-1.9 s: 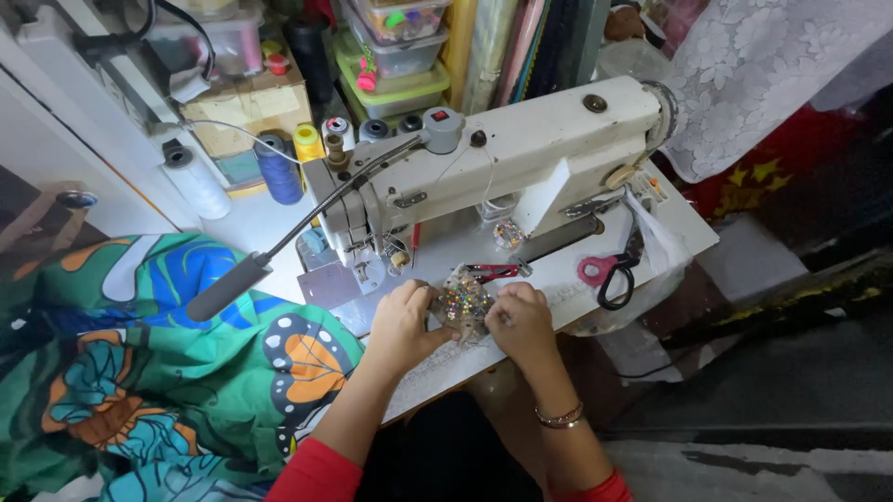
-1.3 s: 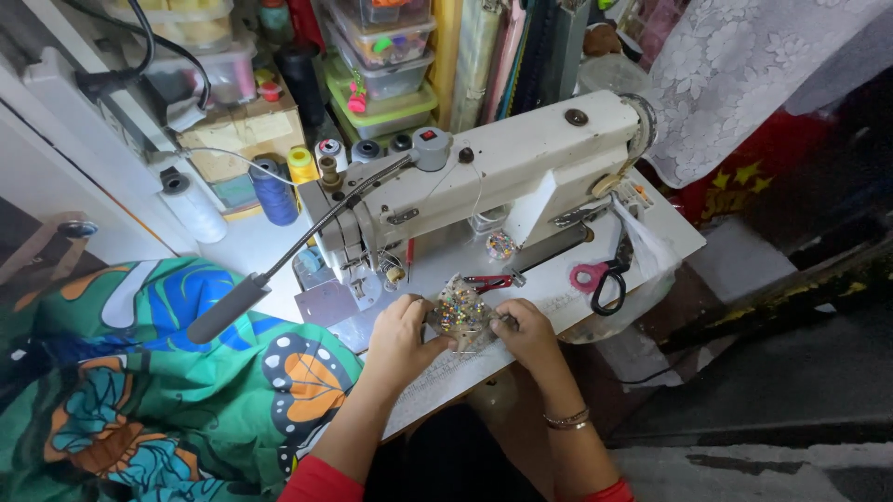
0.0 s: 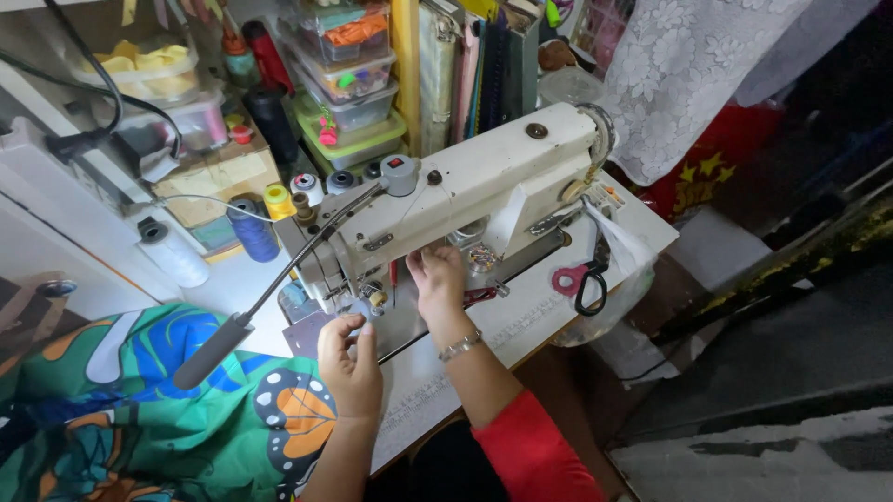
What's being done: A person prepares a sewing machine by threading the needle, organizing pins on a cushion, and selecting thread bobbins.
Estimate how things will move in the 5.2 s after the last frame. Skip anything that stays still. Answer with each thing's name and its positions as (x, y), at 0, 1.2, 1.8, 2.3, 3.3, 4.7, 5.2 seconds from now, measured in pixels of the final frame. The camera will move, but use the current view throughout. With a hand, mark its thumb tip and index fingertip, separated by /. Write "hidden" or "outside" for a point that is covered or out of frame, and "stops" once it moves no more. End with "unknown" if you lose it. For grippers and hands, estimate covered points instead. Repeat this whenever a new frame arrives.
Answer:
sewing machine needle: (354, 332) (363, 331) (361, 341) (338, 341) stops
left hand: (363, 327)/(362, 320) (369, 329)/(370, 325) (364, 339)/(368, 332) (329, 345)/(303, 337) (321, 330)/(326, 335) (334, 345)/(342, 349) (339, 347)/(349, 353)
right hand: (425, 247)/(433, 253) (414, 246)/(432, 238) (448, 265)/(458, 254) (373, 322)/(382, 311) (358, 340)/(360, 343) (346, 336)/(344, 339) (341, 336)/(338, 335)

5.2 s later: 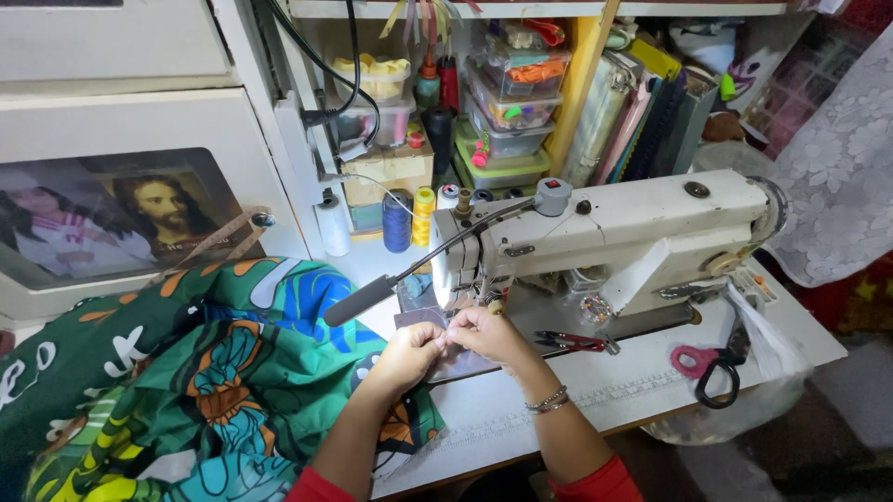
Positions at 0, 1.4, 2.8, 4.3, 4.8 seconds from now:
left hand: (444, 341)/(450, 350) (448, 351)/(454, 351) (444, 344)/(450, 337) (439, 329)/(440, 319) (441, 329)/(443, 321)
right hand: (449, 332)/(446, 331) (456, 334)/(454, 338) (533, 322)/(528, 310) (452, 349)/(451, 345) (454, 344)/(452, 348)

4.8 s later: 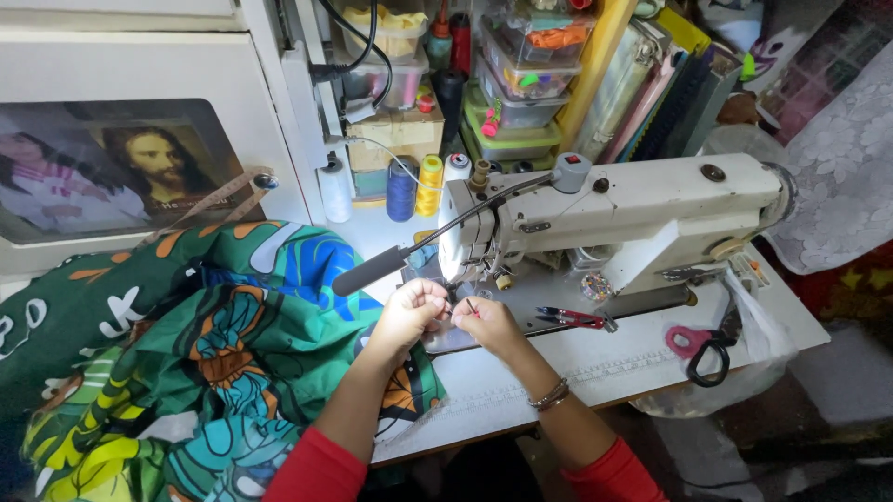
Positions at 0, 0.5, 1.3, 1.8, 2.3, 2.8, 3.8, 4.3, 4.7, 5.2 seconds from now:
small red-handled screwdriver: (470, 308) (476, 311) (477, 309) (476, 316) (476, 314) (475, 313) (484, 281) (480, 292) (481, 305) (485, 316)
right hand: (456, 317)/(453, 321) (462, 322)/(455, 319) (462, 317)/(457, 323) (459, 319)/(455, 324) (459, 317)/(456, 323) (460, 317)/(456, 322) (474, 296)/(487, 290) (465, 306)/(468, 304) (476, 300)/(467, 297) (473, 299)/(469, 285)

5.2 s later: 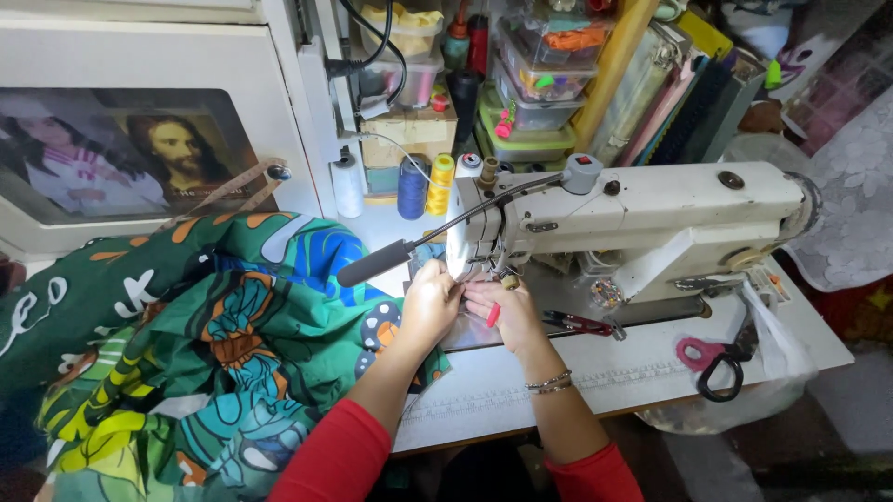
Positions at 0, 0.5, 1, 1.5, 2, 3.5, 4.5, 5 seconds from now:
left hand: (461, 289)/(452, 291) (461, 290)/(457, 290) (460, 290)/(456, 290) (444, 292)/(458, 292) (439, 295)/(460, 290) (437, 301)/(443, 269) (443, 303)/(440, 266) (443, 300)/(439, 262)

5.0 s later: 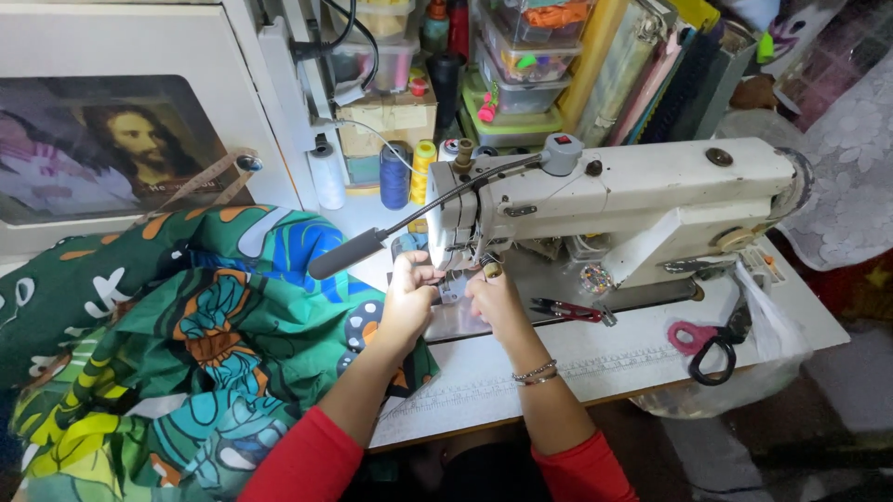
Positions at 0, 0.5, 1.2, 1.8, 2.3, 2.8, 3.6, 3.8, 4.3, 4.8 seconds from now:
small red-handled screwdriver: (472, 300) hidden hidden hidden hidden hidden hidden hidden hidden (463, 273)
left hand: (433, 294)/(428, 255) (431, 294)/(427, 255) (428, 289)/(422, 251) (425, 286)/(418, 256) (426, 288)/(418, 256) (423, 275)/(417, 254) (426, 274)/(420, 250) (425, 268)/(419, 249) (420, 267)/(415, 249) (432, 279)/(413, 240)
right hand: (471, 289)/(467, 291) (455, 286)/(468, 261) (451, 282)/(454, 265) (461, 283)/(449, 273) (459, 285)/(449, 271) (461, 286)/(459, 261) (462, 282)/(465, 256) (464, 288)/(458, 266) (482, 269)/(483, 258) (465, 281)/(472, 284)

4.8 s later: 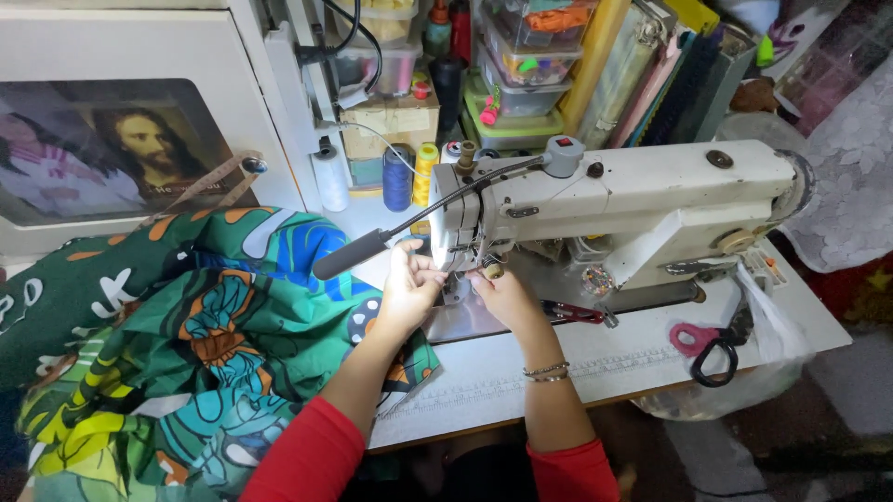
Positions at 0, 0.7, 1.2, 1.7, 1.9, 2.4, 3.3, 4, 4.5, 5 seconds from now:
right hand: (471, 283)/(478, 287) (469, 273)/(481, 260) (468, 269)/(484, 257) (461, 276)/(476, 263) (469, 270)/(489, 255) (468, 267)/(482, 248) (468, 267)/(487, 250) (465, 265)/(480, 242) (472, 277)/(491, 259) (466, 270)/(478, 261)

